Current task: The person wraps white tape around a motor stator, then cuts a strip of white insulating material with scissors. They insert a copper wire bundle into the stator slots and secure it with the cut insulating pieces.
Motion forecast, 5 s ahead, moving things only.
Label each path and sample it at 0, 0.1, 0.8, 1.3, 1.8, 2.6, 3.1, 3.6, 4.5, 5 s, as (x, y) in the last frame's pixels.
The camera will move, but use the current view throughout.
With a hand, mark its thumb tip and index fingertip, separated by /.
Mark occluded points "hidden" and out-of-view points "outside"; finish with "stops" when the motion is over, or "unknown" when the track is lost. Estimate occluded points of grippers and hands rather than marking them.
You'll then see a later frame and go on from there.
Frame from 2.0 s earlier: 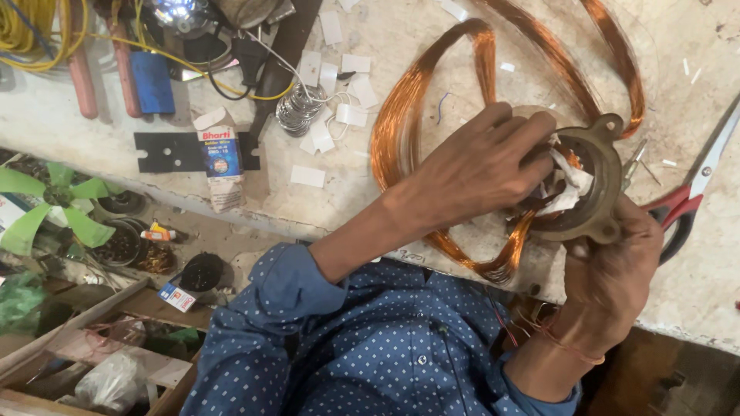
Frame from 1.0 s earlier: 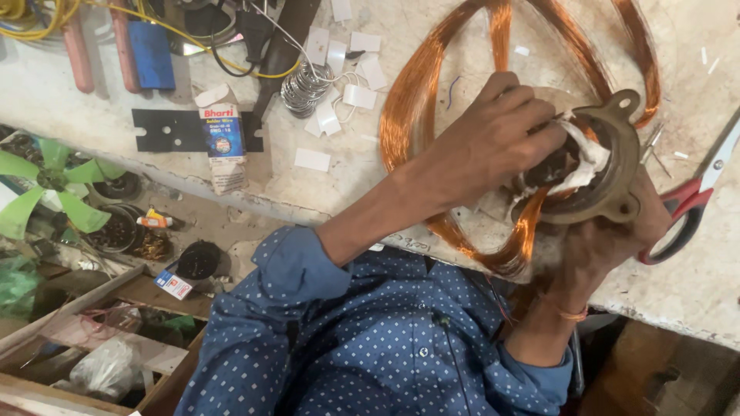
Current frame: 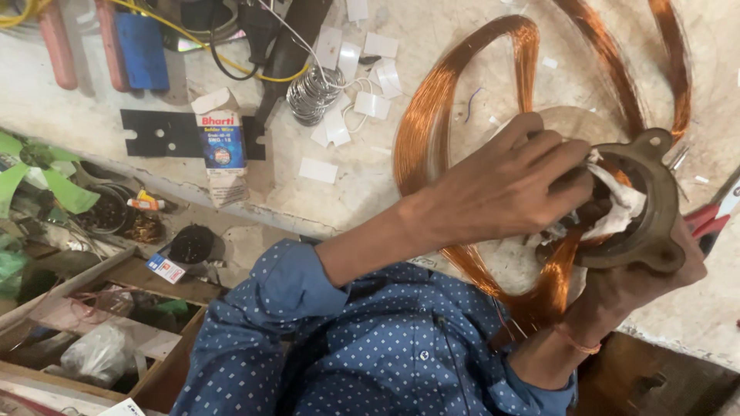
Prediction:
round metal motor stator: (616, 206) (621, 205) (629, 191) (628, 192) (628, 193) (630, 191) (631, 189) (617, 190) (628, 191) (618, 192)
thick looped copper wire bundle: (419, 139) (419, 143) (431, 140) (431, 136) (434, 138) (434, 134) (436, 133) (445, 134) (444, 159) (443, 153)
left hand: (571, 181)/(572, 171) (572, 181)/(570, 171) (593, 165)/(562, 169) (575, 161)/(569, 156) (590, 142)/(566, 153) (586, 134)/(545, 157) (588, 128)/(556, 151) (592, 144)/(582, 158) (607, 173)/(605, 167) (589, 174)/(598, 164)
right hand: (606, 209)/(627, 201) (601, 216)/(623, 206) (587, 208)/(657, 205) (648, 231)/(678, 166) (589, 210)/(693, 218) (591, 178)/(645, 153) (588, 177)/(648, 161) (600, 182)/(639, 160) (729, 218)/(678, 157) (700, 235)/(669, 170)

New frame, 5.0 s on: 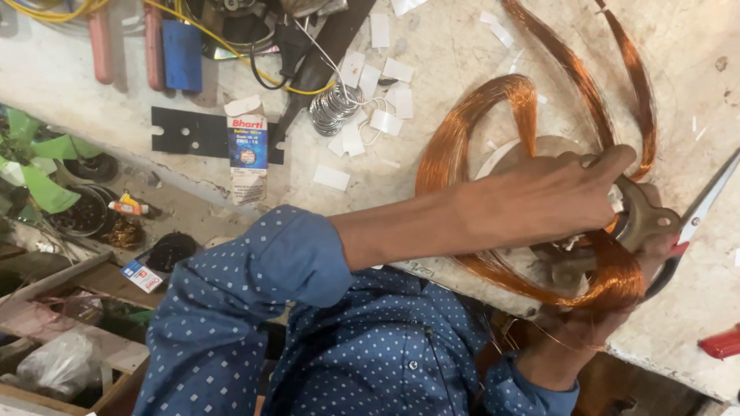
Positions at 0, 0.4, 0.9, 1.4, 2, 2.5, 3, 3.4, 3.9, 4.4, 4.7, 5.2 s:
round metal motor stator: (595, 217) (593, 216) (590, 217) (590, 215) (587, 216) (584, 216) (580, 215) (577, 216) (572, 218) (581, 215) (585, 216) (577, 218)
thick looped copper wire bundle: (439, 173) (439, 176) (439, 173) (440, 172) (438, 171) (440, 174) (437, 175) (431, 179) (416, 182) (422, 186) (433, 184) (444, 195)
left hand: (570, 200)/(578, 191) (556, 196)/(566, 193) (570, 189)/(598, 196) (586, 209)/(592, 193) (574, 204)/(584, 200) (552, 196)/(559, 198) (539, 202)/(562, 183) (530, 182)/(558, 150) (521, 197)/(559, 159) (536, 194)/(577, 153) (536, 179)/(612, 141) (340, 150)/(350, 114)
right hand: (666, 257)/(638, 201) (658, 253)/(635, 207) (649, 258)/(594, 234) (659, 256)/(598, 228) (656, 240)/(621, 203) (658, 242)/(622, 196) (647, 247)/(616, 202) (640, 242)/(602, 202) (640, 241)/(609, 195) (636, 238)/(602, 207) (604, 230)/(609, 200) (648, 232)/(679, 212)

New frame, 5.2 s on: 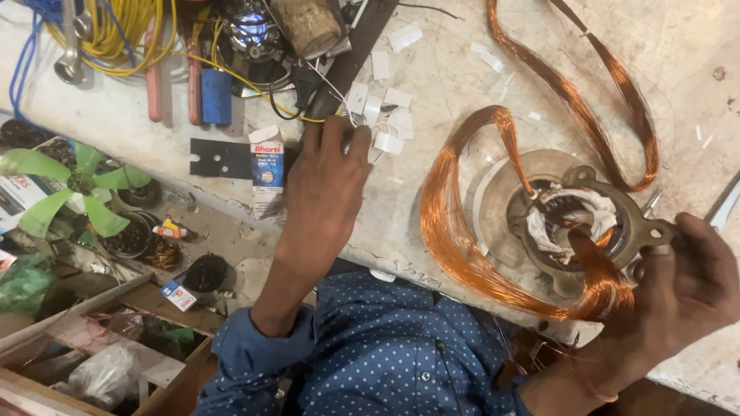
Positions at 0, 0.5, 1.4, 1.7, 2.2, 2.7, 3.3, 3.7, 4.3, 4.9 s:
small white insulating piece: (399, 98) hidden hidden hidden (607, 243) (596, 237) (571, 194) (555, 193) hidden hidden
left hand: (352, 171)/(360, 139) (402, 124)/(400, 84) (486, 114)/(494, 100) (607, 244)/(625, 233) (585, 243)/(619, 228) (585, 241)/(600, 224) (530, 216)/(550, 203) (523, 212)/(538, 202) (515, 218)/(534, 207) (539, 218)/(546, 211)
right hand: (657, 241)/(688, 220) (716, 244)/(715, 226) (721, 270)/(701, 242) (629, 238)/(642, 218) (610, 248)/(629, 234) (611, 239)/(622, 235) (686, 241)/(631, 196) (677, 236)/(609, 199) (671, 231)/(612, 202) (642, 246)/(616, 201)

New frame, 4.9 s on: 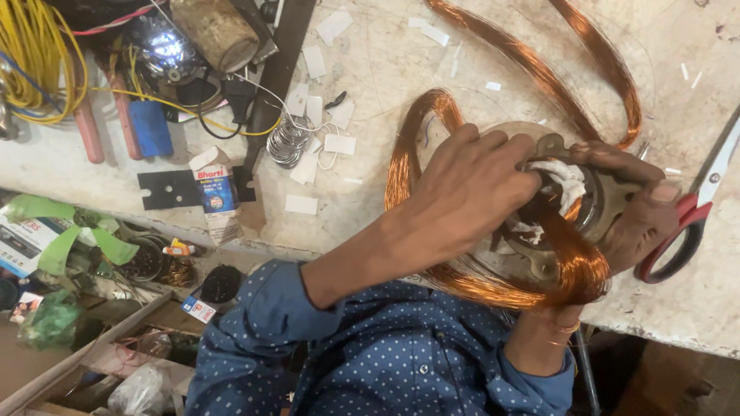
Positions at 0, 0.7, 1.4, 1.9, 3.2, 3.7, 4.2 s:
round metal motor stator: (553, 202) (551, 204) (554, 200) (550, 204) (565, 185) (546, 186) (554, 187)
thick looped copper wire bundle: (401, 187) (401, 187) (401, 187) (401, 187) (413, 164) stops
left hand: (516, 195)/(521, 187) (500, 190)/(523, 173) (498, 198)/(487, 198) (509, 198)/(507, 156) (549, 262)/(517, 186) (524, 256)/(490, 175) (498, 261)/(498, 194)
right hand: (628, 211)/(600, 162) (659, 197)/(595, 174) (652, 202)/(615, 164) (633, 180)/(600, 155) (617, 263)/(620, 195) (596, 260)/(612, 197) (611, 253)/(624, 193)

